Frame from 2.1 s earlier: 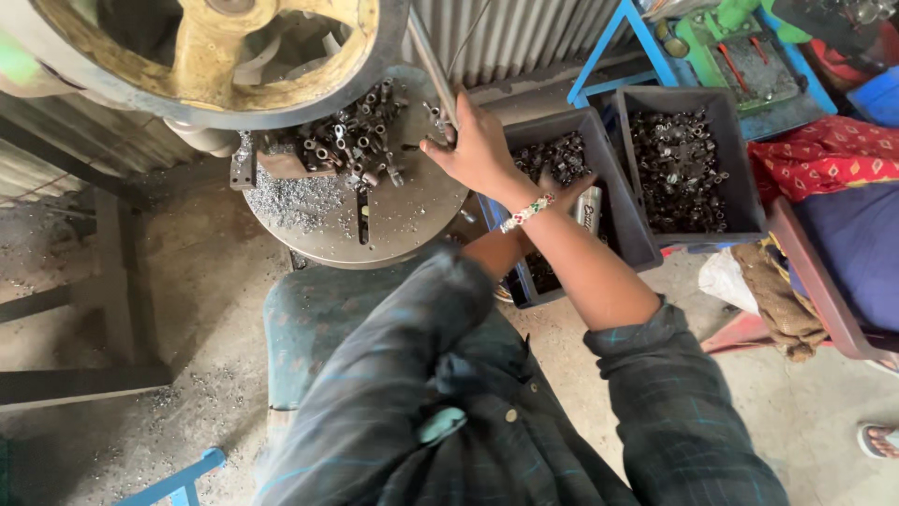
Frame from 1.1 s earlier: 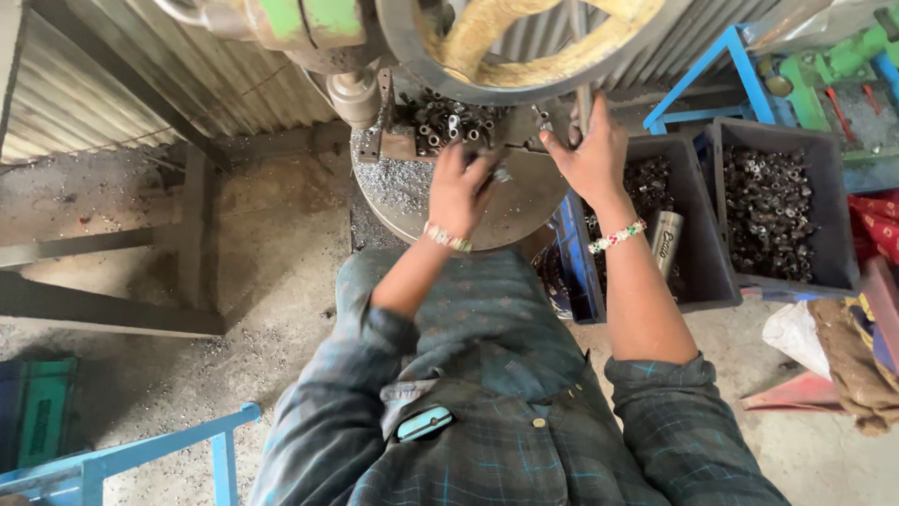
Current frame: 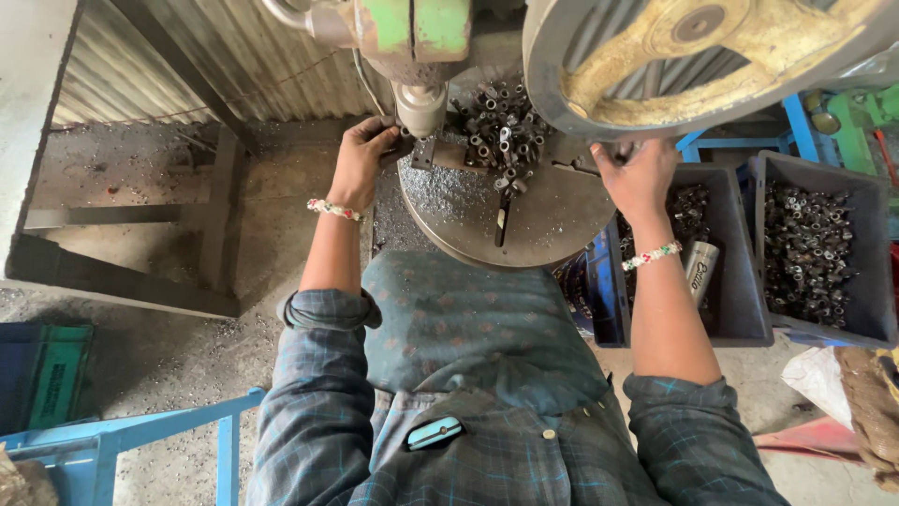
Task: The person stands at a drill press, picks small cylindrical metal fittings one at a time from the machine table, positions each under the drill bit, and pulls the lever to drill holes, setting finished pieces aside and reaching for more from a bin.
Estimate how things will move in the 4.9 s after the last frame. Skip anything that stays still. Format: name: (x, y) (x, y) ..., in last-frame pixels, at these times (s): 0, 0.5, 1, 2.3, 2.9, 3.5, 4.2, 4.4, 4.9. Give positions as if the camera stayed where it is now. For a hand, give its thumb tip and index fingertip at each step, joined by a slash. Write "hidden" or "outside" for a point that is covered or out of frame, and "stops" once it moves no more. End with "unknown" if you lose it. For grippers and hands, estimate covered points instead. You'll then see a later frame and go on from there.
steel drill press feed lever: (650, 87) (726, 181) (649, 81) (780, 181) (642, 104) (640, 99) (657, 73) (658, 79) (656, 94)
handful of small metal fittings: (395, 136) (394, 136) (379, 147) (399, 150) (468, 201) (497, 176) (377, 143) (383, 143) (392, 146)
left hand: (396, 130)/(403, 124) (398, 136)/(399, 133) (370, 127)/(373, 139) (401, 110)/(398, 126) (484, 198)/(478, 194) (507, 205)/(508, 199) (376, 130)/(372, 133) (384, 130)/(380, 133) (391, 130)/(389, 133)
right hand: (591, 143)/(621, 125) (584, 28)/outside (592, 152)/(639, 117) (584, 61)/(630, 21) (594, 147)/(646, 118) (592, 146)/(636, 122) (601, 147)/(652, 114) (602, 149)/(645, 120) (602, 150)/(638, 135)

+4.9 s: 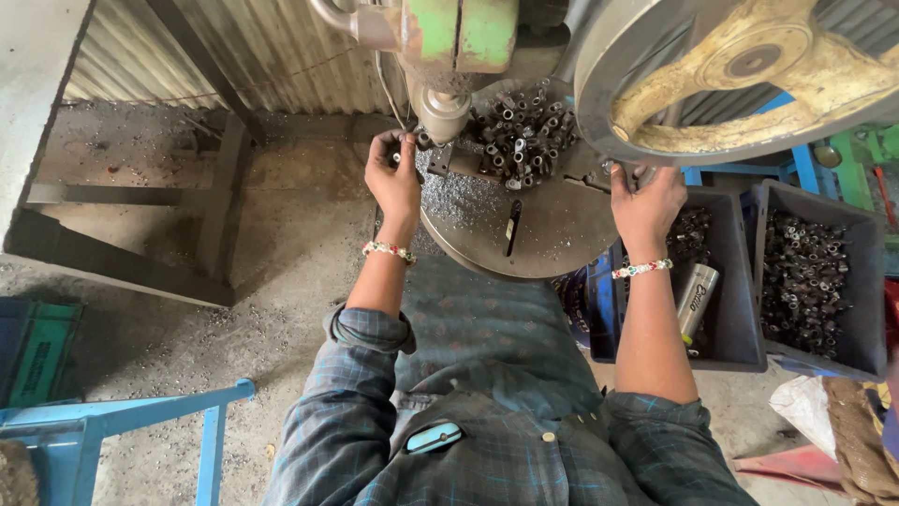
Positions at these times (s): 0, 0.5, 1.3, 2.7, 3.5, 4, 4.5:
steel drill press feed lever: (671, 118) (766, 209) (671, 107) (675, 120) (660, 132) (636, 180) (633, 128)
handful of small metal fittings: (406, 149) (406, 144) (396, 146) (341, 176) hidden hidden hidden
left hand: (407, 133)/(404, 135) (417, 135)/(419, 133) (400, 127)/(401, 147) (313, 147)/(326, 152) (679, 144)/(681, 131) (639, 169)/(653, 134) (659, 180)/(644, 161)
right hand: (614, 168)/(650, 157) (608, 60)/(631, 31) (608, 178)/(662, 144) (616, 180)/(655, 161) (612, 277)/(677, 231) (574, 452)/(606, 439) (562, 426)/(584, 414)

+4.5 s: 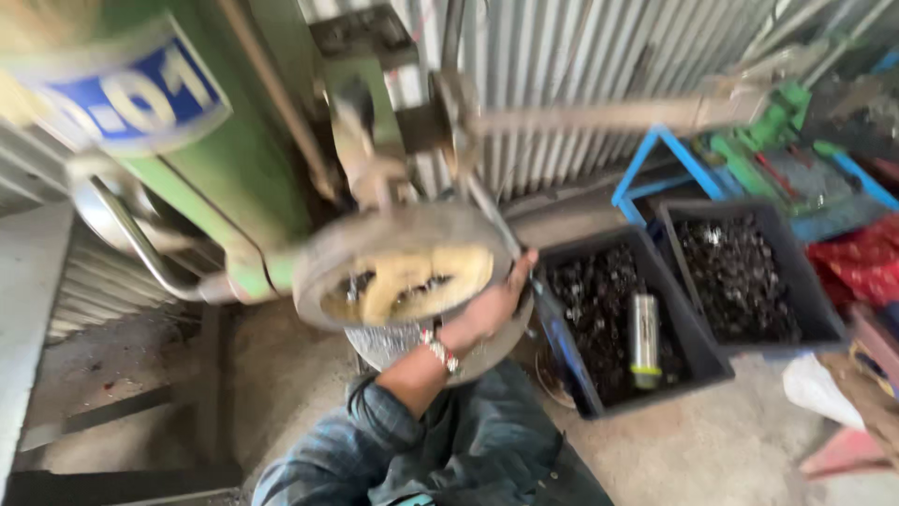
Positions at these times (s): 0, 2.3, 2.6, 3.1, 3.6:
steel drill press feed lever: (499, 225) hidden (535, 244) (515, 205) (508, 186)
right hand: (578, 500)/(597, 477) (533, 282)/(537, 239) (502, 266)/(507, 229) (489, 245)/(521, 225) (489, 238)/(522, 219)

